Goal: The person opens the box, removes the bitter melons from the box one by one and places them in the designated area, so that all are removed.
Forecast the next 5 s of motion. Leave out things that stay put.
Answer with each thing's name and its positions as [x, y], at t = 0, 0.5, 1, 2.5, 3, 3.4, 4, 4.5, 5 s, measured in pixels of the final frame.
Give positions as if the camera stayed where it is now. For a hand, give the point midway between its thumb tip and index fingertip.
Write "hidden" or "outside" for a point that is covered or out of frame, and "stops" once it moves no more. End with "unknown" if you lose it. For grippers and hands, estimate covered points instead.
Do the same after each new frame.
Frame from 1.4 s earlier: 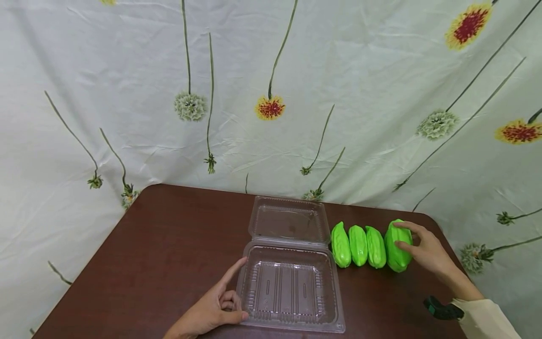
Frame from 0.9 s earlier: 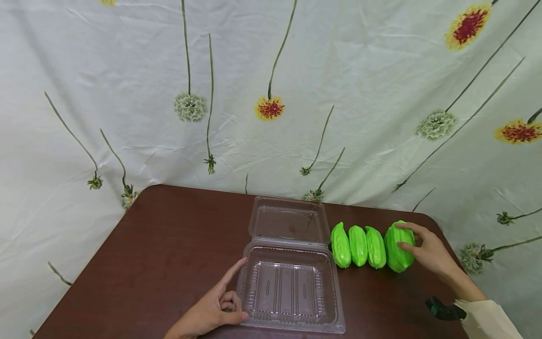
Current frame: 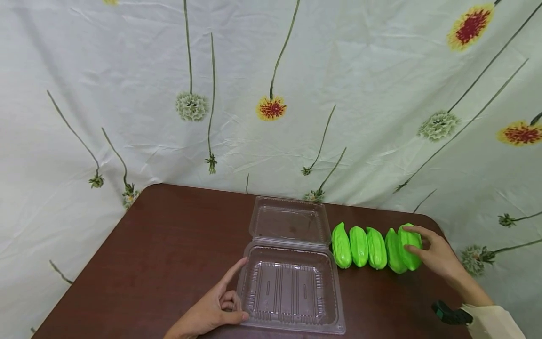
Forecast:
green bitter melon: [410, 247] [413, 247] [417, 249] [421, 251] [421, 252] [421, 254] [420, 255] [420, 254] [414, 254]
right hand: [390, 235] [394, 235] [397, 237] [403, 239] [403, 240] [404, 242] [404, 242] [404, 241] [399, 241]

